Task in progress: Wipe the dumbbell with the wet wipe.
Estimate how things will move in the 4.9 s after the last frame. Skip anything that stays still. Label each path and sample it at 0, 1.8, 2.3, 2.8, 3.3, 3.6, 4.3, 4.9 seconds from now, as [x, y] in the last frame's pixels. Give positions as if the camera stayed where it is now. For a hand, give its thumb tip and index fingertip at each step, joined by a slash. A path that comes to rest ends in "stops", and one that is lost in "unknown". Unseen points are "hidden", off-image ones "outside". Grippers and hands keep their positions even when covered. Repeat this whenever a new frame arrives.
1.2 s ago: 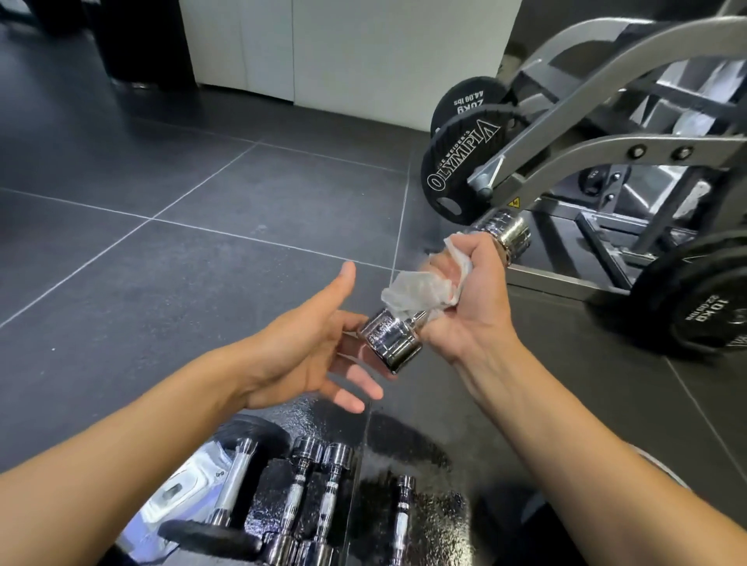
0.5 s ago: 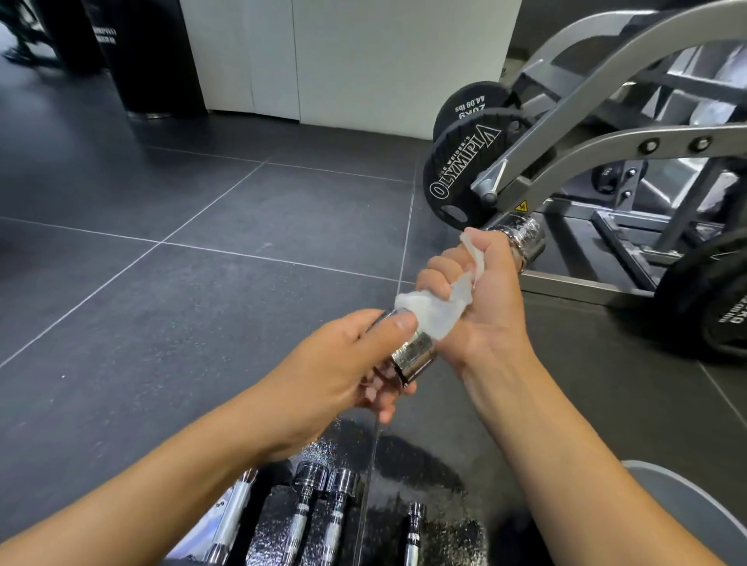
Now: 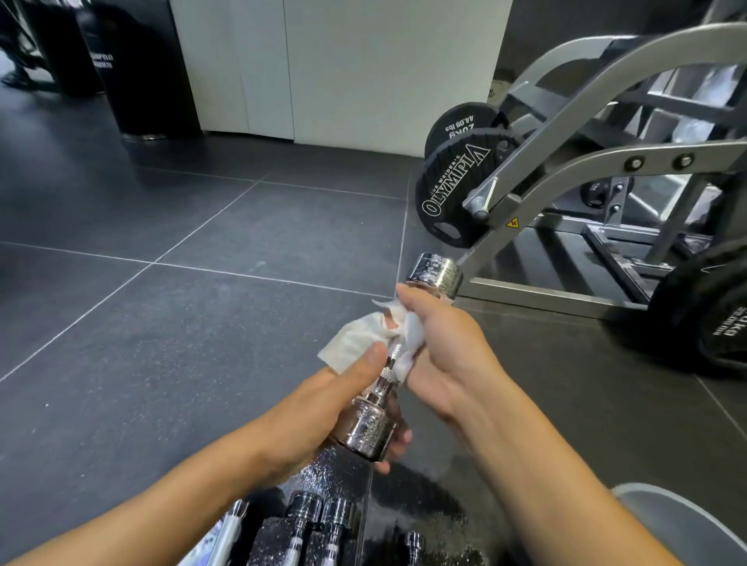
larger chrome dumbbell: [399, 352] [373, 369] [348, 344] [290, 310] [255, 289] [275, 291] [282, 292] [294, 307]
white wet wipe: [376, 338] [396, 319] [351, 306] [289, 318] [327, 328] [313, 334] [323, 412] [376, 319]
left hand: [391, 352]/[401, 411] [357, 340]/[381, 400] unknown
right hand: [383, 290]/[382, 298] [378, 274]/[361, 282] [377, 271]/[319, 290] [305, 348]/[286, 312] [339, 345]/[305, 333] [321, 372]/[297, 323] [351, 360]/[311, 366] [393, 303]/[383, 305]

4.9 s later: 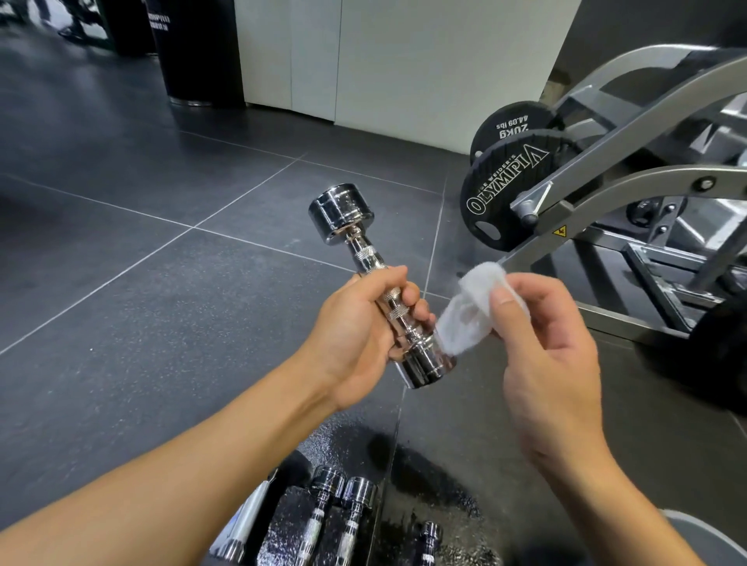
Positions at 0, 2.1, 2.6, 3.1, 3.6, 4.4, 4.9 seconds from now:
larger chrome dumbbell: [382, 286] [490, 332] [495, 321] [511, 315] [503, 301] [520, 292] [531, 313]
white wet wipe: [473, 308] [478, 313] [490, 307] [484, 324] [459, 326] [501, 296] [524, 310]
left hand: [412, 276]/[408, 296] [421, 286]/[443, 354] [418, 304]/[422, 295] [426, 316]/[433, 317] [439, 339]/[471, 351] [460, 330]/[466, 312] [463, 313]/[473, 283]
right hand: [494, 294]/[483, 295] [483, 265]/[484, 275] [491, 271]/[490, 285] [464, 288]/[474, 311] [440, 308]/[440, 314] [488, 263]/[491, 277] [529, 246]/[543, 269]

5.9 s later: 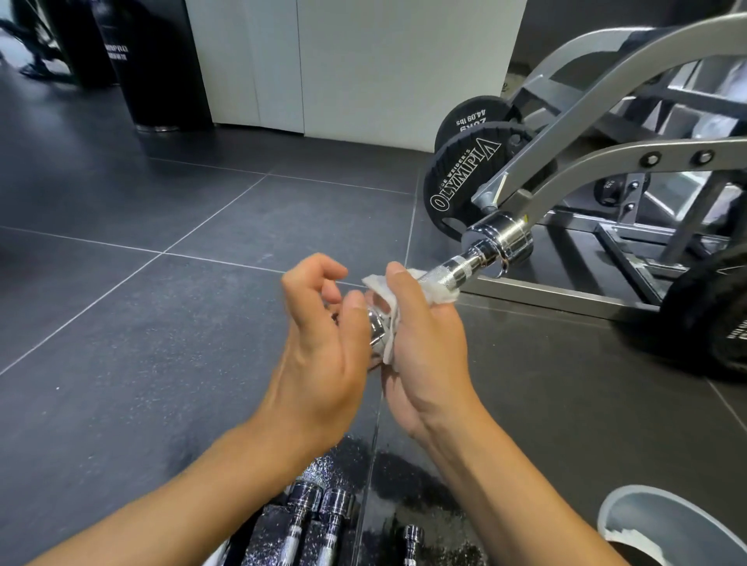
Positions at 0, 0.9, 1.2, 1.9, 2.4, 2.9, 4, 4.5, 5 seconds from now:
larger chrome dumbbell: [434, 286] [443, 305] [451, 304] [442, 302] [429, 296] [413, 275] [416, 279] [404, 289] [411, 280]
white wet wipe: [394, 299] [450, 290] [478, 289] [458, 290] [430, 282] [384, 296] [431, 287] [414, 296] [421, 277]
left hand: [355, 286]/[346, 275] [348, 306]/[353, 299] [446, 334]/[389, 301] [403, 309]/[370, 290] [380, 348]/[386, 301] [336, 272]/[349, 333] [358, 325]/[348, 316] [345, 322]/[368, 374] [372, 337]/[346, 293]
right hand: [387, 269]/[385, 281] [449, 231]/[455, 262] [468, 246]/[481, 288] [455, 249]/[456, 271] [437, 241]/[428, 258] [372, 245]/[362, 260] [431, 238]/[424, 233] [409, 237]/[405, 241] [433, 237]/[425, 243]

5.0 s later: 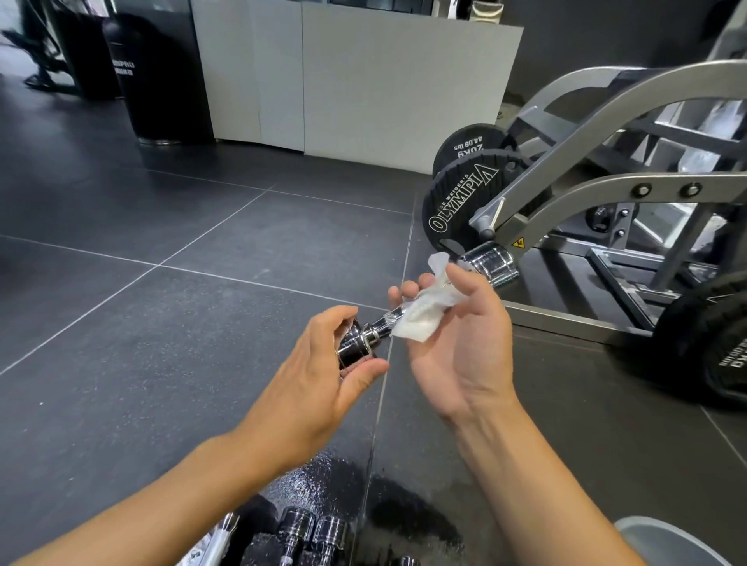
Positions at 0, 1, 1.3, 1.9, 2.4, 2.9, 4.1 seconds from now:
larger chrome dumbbell: [420, 306] [440, 329] [432, 323] [380, 338] [308, 386] [262, 346] [270, 337]
white wet wipe: [430, 303] [448, 340] [423, 343] [378, 351] [327, 416] [382, 344] [326, 386]
left hand: [380, 363]/[353, 317] [383, 331]/[366, 321] [365, 335]/[399, 382] [342, 290]/[361, 346] [339, 307]/[337, 364] [273, 261]/[261, 316] [274, 276]/[250, 320]
right hand: [443, 265]/[435, 270] [449, 266]/[471, 311] [414, 272]/[433, 320] [338, 335]/[340, 340] [299, 353]/[279, 377] [389, 298]/[370, 315] [307, 379]/[319, 360]

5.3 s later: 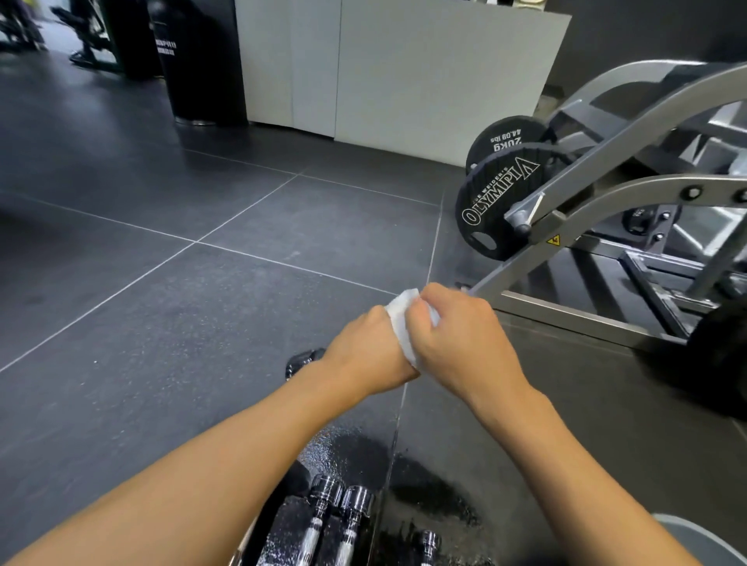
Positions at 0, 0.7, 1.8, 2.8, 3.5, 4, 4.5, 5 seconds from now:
larger chrome dumbbell: [364, 344] [373, 371] [389, 434] outside outside stops
small chrome dumbbell: [428, 552] [428, 552] [428, 552] [428, 552] [428, 552] outside [493, 459] [532, 457]
white wet wipe: [406, 322] [419, 321] [462, 368] [471, 450] [467, 455] [477, 448] [502, 361] [489, 369]
left hand: [421, 343]/[425, 320] [413, 349]/[404, 358] [417, 408]/[419, 406] [391, 544]/[389, 557] [383, 549]/[377, 548] outside [473, 449]/[471, 456] [502, 412]/[484, 434]
right hand: [424, 301]/[433, 324] [425, 303]/[420, 318] [478, 329]/[479, 355] [462, 408]/[476, 427] [459, 417]/[473, 434] [471, 412]/[487, 432] [511, 323]/[516, 356] [476, 335]/[480, 367]

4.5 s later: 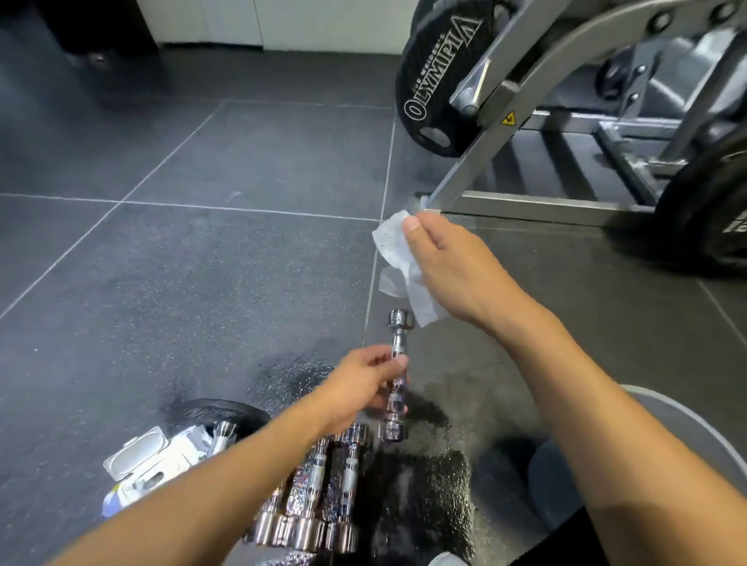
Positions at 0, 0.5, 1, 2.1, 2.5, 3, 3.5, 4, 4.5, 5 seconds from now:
small chrome dumbbell: [398, 373] [125, 459] [148, 417] [298, 349] [241, 429] [193, 435] [171, 366] [151, 308] [126, 303] [1, 262]
white wet wipe: [404, 264] [355, 277] [341, 282] [356, 307] [326, 363] [305, 368] [274, 318] [304, 295] [311, 283] [247, 277]
left hand: [406, 361]/[408, 368] [363, 327]/[350, 356] [340, 327]/[320, 349] [320, 287]/[317, 301] [344, 266]/[325, 298] [321, 251]/[313, 279] [278, 200]/[252, 230] [260, 210]/[344, 233] [316, 200]/[372, 241] [252, 157]/[233, 197]
right hand: [406, 217]/[420, 256] [334, 238]/[343, 277] [340, 234]/[334, 265] [326, 266]/[321, 287] [287, 330]/[275, 345] [257, 353]/[261, 381] [265, 292]/[228, 329] [341, 219]/[254, 317] [319, 234]/[247, 321] [250, 385]/[274, 312]

